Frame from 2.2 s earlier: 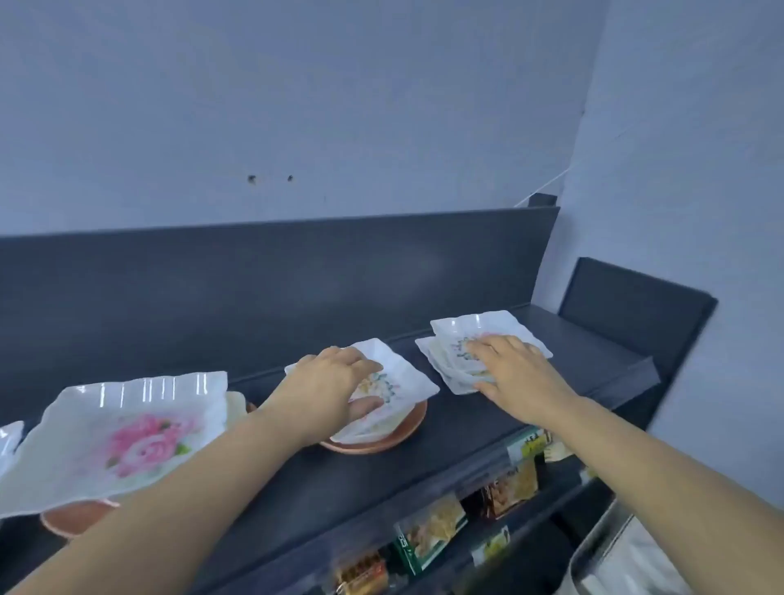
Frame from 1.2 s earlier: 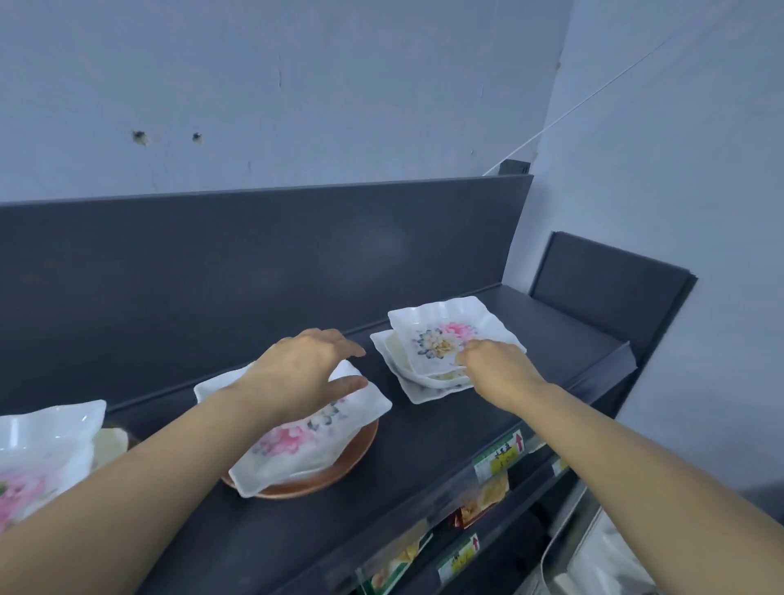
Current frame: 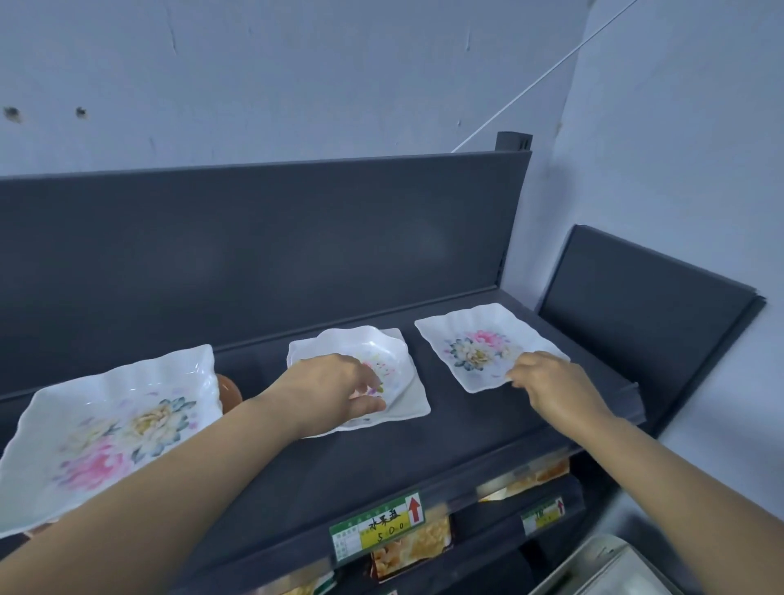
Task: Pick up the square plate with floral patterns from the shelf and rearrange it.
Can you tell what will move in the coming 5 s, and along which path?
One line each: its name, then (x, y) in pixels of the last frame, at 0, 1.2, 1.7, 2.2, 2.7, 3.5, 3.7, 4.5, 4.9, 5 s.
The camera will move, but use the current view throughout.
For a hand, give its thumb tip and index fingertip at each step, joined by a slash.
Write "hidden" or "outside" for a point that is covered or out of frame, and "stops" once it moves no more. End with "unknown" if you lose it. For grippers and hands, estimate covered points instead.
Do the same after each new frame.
square white floral plate: (488, 346) (465, 371) (465, 371) (465, 371) (465, 371) hidden hidden hidden hidden hidden
square white floral plate: (392, 402) (357, 376) (366, 342) (485, 321) (483, 339) (484, 348) (468, 361) stops
scalloped white floral bowl: (359, 366) (292, 273) (267, 261) (333, 352) (332, 372) (333, 373) (340, 373) (329, 381) stops
left hand: (387, 396)/(382, 385) (269, 305)/(261, 312) (248, 299)/(240, 309) (335, 395)/(312, 407) (346, 422)/(329, 430) (375, 410)/(362, 410) (367, 408)/(361, 389) (28, 465)/(25, 473) outside outside
right hand: (532, 386)/(519, 390) (358, 431)/(353, 403) (440, 398)/(404, 392) (549, 372)/(523, 367) (543, 376)/(520, 372) (531, 376)/(518, 378) (495, 350)/(481, 342) (160, 423)/(164, 399) (113, 488)/(98, 485) (124, 479)/(120, 489)

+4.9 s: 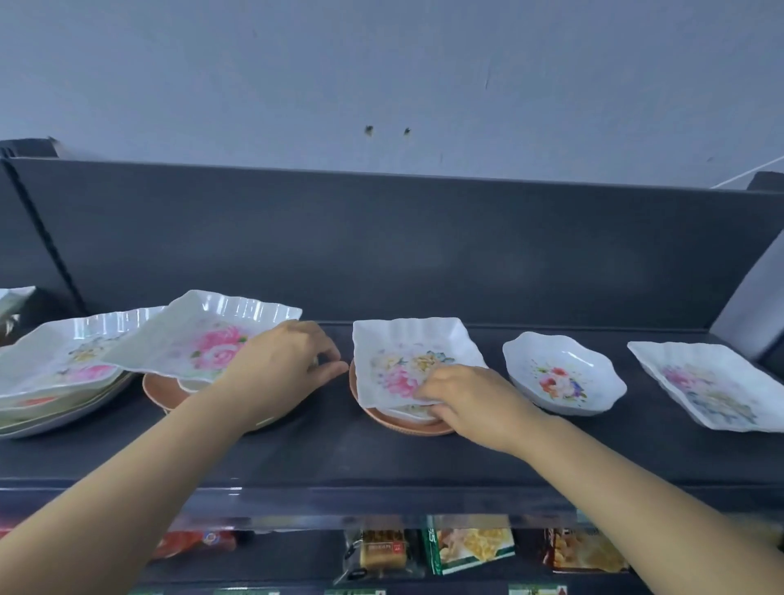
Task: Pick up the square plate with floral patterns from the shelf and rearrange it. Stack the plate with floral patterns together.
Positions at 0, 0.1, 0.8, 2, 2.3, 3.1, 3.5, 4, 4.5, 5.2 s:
square white floral plate: (414, 362) (413, 363) (488, 310) (731, 380) (734, 383) (735, 404) stops
square white plate with pink rose: (206, 339) (206, 339) (206, 339) (206, 339) (206, 339) (206, 339) (206, 339) (198, 339) (201, 341) (437, 316)
left hand: (346, 360)/(337, 364) (337, 364)/(329, 367) (392, 379)/(391, 373) (593, 408)/(584, 405) (593, 408)/(581, 406) (417, 359)/(406, 352) (234, 369)/(222, 357) (96, 391)/(101, 366) (103, 362)/(88, 355) (345, 386)/(336, 377)
right hand: (431, 400)/(413, 395) (436, 397)/(423, 403) (536, 357)/(516, 365) outside/(765, 431) outside/(750, 410) (547, 342)/(516, 322) (357, 343)/(339, 329) (211, 386)/(216, 375) (285, 394)/(261, 382) (518, 381)/(501, 372)

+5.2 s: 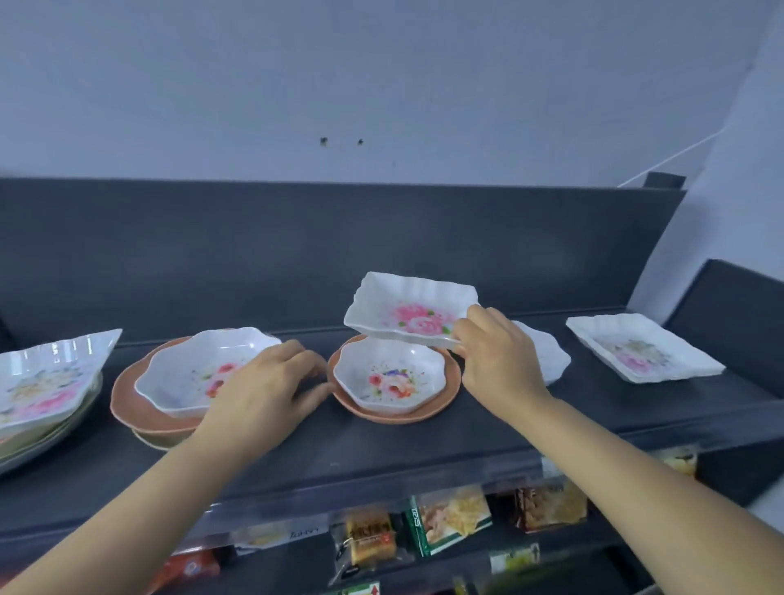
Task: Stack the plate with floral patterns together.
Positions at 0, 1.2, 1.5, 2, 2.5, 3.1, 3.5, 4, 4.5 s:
square white plate with pink rose: (412, 310) (637, 326) (642, 333) (637, 338) (660, 338) (653, 342) stops
scalloped white floral bowl: (390, 375) (390, 375) (390, 375) (390, 375) (390, 375) (390, 375) (393, 368) (427, 323) (515, 328)
left hand: (333, 383)/(323, 377) (512, 378)/(508, 379) (522, 378)/(519, 377) (530, 378)/(521, 379) (533, 379)/(521, 381) (445, 370)/(430, 359) (418, 400)/(403, 410) (422, 367)/(424, 370) (447, 415)/(445, 377)
right hand: (486, 360)/(472, 354) (706, 389)/(693, 374) (720, 384)/(706, 375) (729, 375)/(709, 371) (652, 361)/(621, 349) (503, 381)/(525, 374) (521, 377)/(512, 380) (470, 356)/(461, 344) (552, 375)/(543, 367)

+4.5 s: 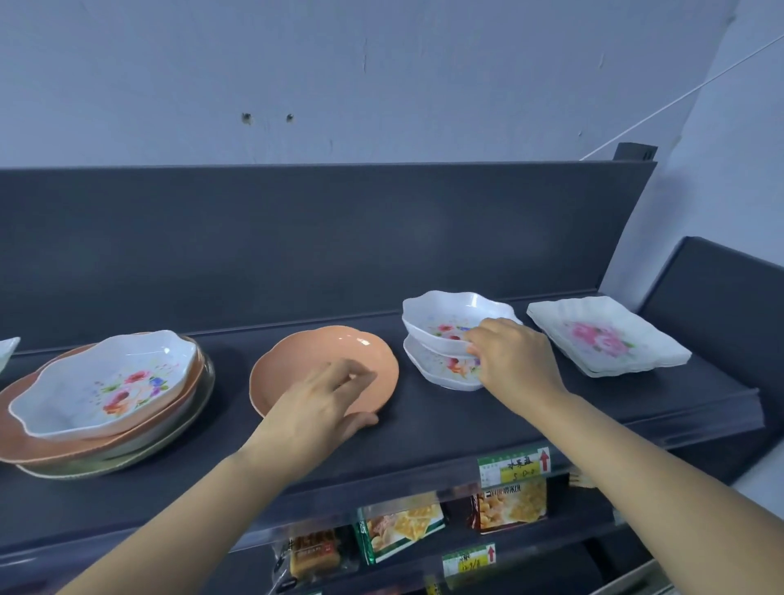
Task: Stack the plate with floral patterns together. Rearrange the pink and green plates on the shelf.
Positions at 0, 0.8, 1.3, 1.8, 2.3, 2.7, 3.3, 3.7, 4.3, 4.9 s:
scalloped white floral bowl: (458, 321) (456, 343) (438, 354) stops
scalloped white floral bowl: (107, 384) (107, 384) (107, 384) (107, 384) (107, 384) (98, 384) (40, 301) (45, 276) (145, 287) (240, 324)
pink plate with black sticker: (86, 442) (86, 442) (86, 442) (86, 442) (86, 442) (86, 442) (90, 396) (186, 318) (292, 359) (290, 363)
pink plate with black sticker: (323, 368) (312, 369) (308, 368) (266, 382) stops
left hand: (371, 424)/(371, 381) (328, 423)/(326, 427) (314, 424)/(317, 428) (296, 423)/(286, 408) (66, 439)/(72, 435) (31, 433)/outside outside outside (89, 334)/(80, 354) (177, 378)/(176, 380)
right hand: (494, 374)/(482, 366) (474, 377)/(471, 388) (434, 360)/(430, 363) (346, 354)/(330, 344) (172, 398)/(167, 389) (111, 406)/(124, 399) (144, 434)/(133, 441) (239, 392)/(214, 396) (328, 405)/(308, 409) (290, 359)/(291, 341)

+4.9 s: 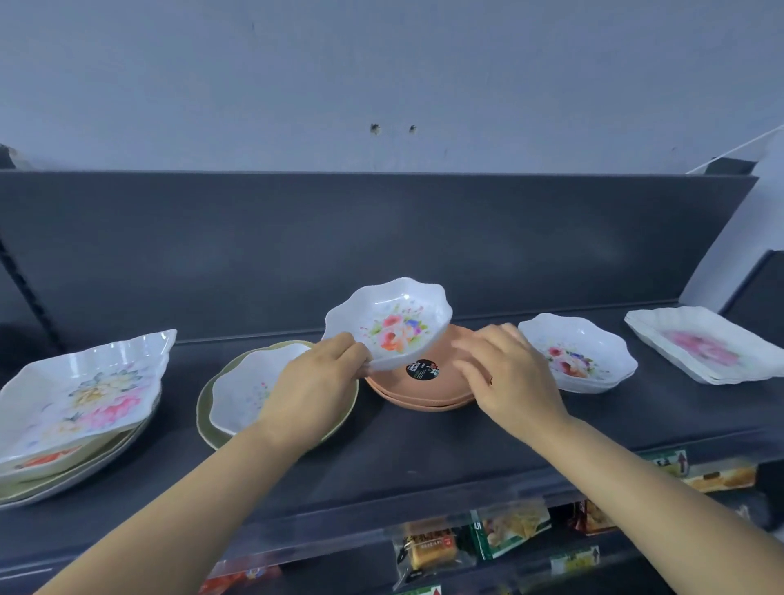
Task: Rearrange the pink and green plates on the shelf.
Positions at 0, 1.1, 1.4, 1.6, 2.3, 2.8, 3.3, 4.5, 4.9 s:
scalloped white floral bowl: (390, 323) (581, 332) (590, 340) (591, 343) (595, 344) (587, 356) stops
scalloped white floral bowl: (255, 390) (255, 390) (255, 390) (255, 390) (255, 390) (255, 390) (280, 389) (481, 319) (563, 329)
left hand: (347, 371)/(353, 372) (463, 400)/(453, 400) (463, 401)/(453, 401) (460, 399)/(458, 404) (454, 397)/(454, 401) (371, 394)/(357, 384) (212, 439)/(213, 424) (373, 421)/(368, 412) (430, 414)/(428, 397)
right hand: (462, 356)/(457, 339) (606, 371)/(583, 366) (616, 375)/(586, 366) (633, 380)/(597, 371) (573, 374)/(566, 371) (454, 355)/(437, 346) (310, 426)/(300, 417) (529, 380)/(517, 374) (617, 366)/(611, 366)

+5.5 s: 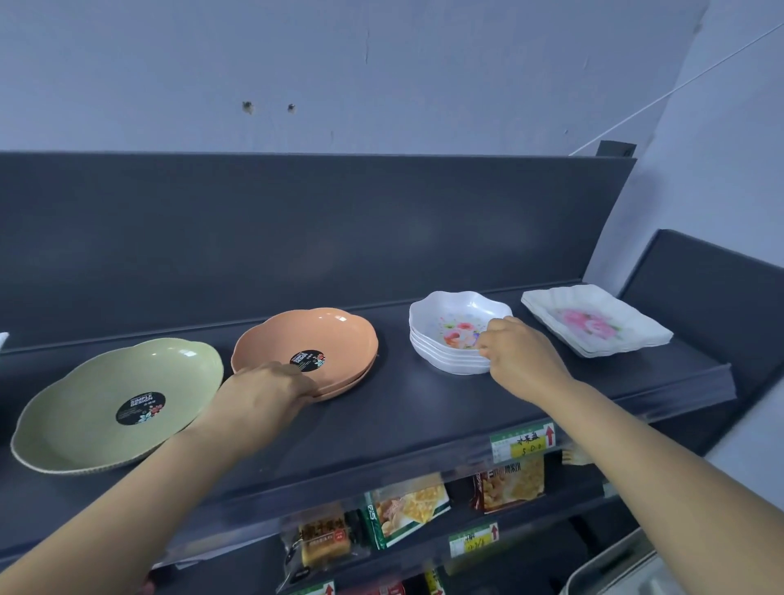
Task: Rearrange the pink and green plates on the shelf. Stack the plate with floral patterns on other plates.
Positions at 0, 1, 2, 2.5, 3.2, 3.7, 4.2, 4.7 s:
fan-shaped white floral plate: outside outside outside outside outside outside (99, 274) (309, 270)
scalloped white bowl with pink and orange flowers: outside outside outside outside outside (96, 313) (347, 303) (467, 302)
left hand: (309, 392)/(312, 393) (71, 473)/(74, 484) outside outside outside outside (94, 317)/(115, 319) (279, 300)/(284, 311)
right hand: (506, 355)/(494, 364) (151, 435)/(158, 418) (79, 437)/(96, 432) outside outside (151, 385)/(100, 385) (390, 377)/(370, 364) (506, 352)/(507, 349)

